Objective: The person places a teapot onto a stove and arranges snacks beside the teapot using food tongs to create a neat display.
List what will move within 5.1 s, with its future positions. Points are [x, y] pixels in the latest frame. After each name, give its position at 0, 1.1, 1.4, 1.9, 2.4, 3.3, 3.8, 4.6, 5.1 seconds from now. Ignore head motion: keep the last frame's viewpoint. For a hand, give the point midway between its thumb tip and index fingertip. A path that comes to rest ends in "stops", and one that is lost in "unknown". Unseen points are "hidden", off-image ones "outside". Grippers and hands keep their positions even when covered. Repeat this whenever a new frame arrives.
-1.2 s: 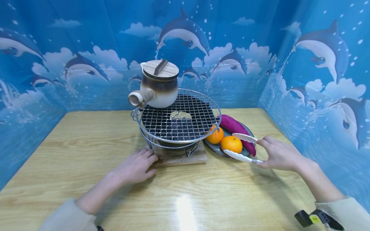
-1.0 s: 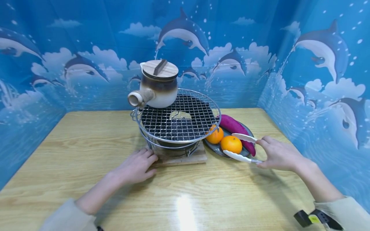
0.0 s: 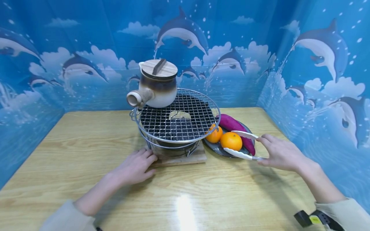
white-tipped metal tongs: [256, 158] [265, 148] [267, 145] [266, 139] [264, 136] [255, 130] [243, 130] [219, 129] [208, 128]
orange: [231, 142] [239, 128] [240, 123] [237, 117] [234, 114] [222, 108] [207, 110] [182, 113] [170, 113]
right hand: [257, 151] [268, 141] [269, 137] [268, 132] [267, 128] [256, 122] [242, 121] [218, 119] [206, 118]

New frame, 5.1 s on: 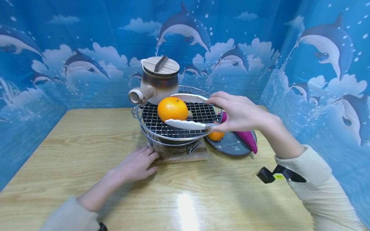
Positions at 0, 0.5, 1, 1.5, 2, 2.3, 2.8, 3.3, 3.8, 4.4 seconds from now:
white-tipped metal tongs: [210, 126] [202, 127] [195, 127] [196, 126] [197, 127] [197, 128] [209, 122] [224, 118] [249, 120] [258, 132]
orange: [172, 110] [164, 112] [158, 112] [158, 112] [159, 114] stops
right hand: [209, 116] [199, 117] [193, 117] [193, 116] [195, 117] [195, 118] [210, 109] [226, 110] [253, 115] [262, 130]

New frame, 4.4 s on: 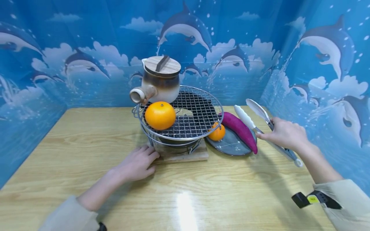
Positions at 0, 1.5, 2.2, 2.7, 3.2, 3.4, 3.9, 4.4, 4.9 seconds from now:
white-tipped metal tongs: [258, 132] [242, 152] [236, 152] [238, 152] [241, 152] [242, 151] [245, 150] [249, 147] [256, 142]
orange: [217, 132] [217, 132] [217, 132] [221, 130] [222, 129] [223, 129] [227, 127] [231, 123] [235, 117]
right hand: [263, 131] [247, 149] [242, 149] [243, 149] [246, 149] [248, 148] [251, 148] [255, 146] [261, 137]

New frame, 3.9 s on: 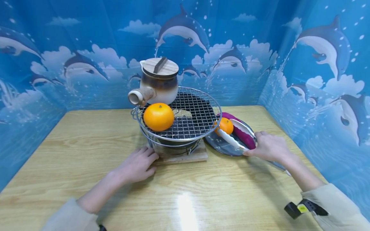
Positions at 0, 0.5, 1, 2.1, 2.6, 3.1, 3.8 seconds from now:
white-tipped metal tongs: [244, 150] [248, 147] [255, 142] [266, 130] [268, 128] [263, 129] [256, 134]
orange: [224, 126] [228, 122] [233, 117] [242, 103] [241, 100] [234, 100] [218, 106]
right hand: [250, 148] [254, 146] [259, 137] [274, 126] [274, 123] [269, 123] [258, 125]

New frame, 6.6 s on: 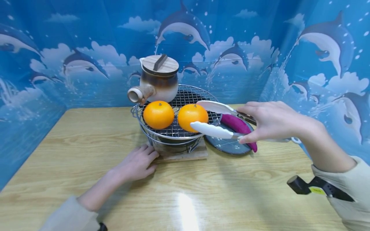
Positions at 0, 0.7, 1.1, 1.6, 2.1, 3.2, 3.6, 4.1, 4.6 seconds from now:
white-tipped metal tongs: [238, 136] [238, 136] [238, 137] [245, 132] [258, 127] [258, 139] [255, 145] [254, 148] [253, 148]
right hand: [236, 126] [235, 126] [236, 126] [245, 121] [259, 118] [265, 141] [262, 148] [261, 151] [260, 151]

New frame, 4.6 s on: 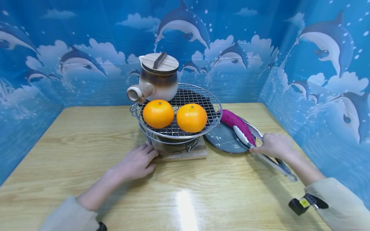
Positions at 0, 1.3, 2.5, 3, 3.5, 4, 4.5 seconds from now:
white-tipped metal tongs: [252, 147] [253, 137] [256, 121] [251, 115] [243, 114] [235, 114] [228, 113]
purple sweet potato: [239, 124] [237, 111] [238, 92] [231, 85] [220, 84] [213, 85] [207, 88]
right hand: [259, 150] [260, 141] [264, 125] [259, 119] [252, 117] [245, 117] [238, 117]

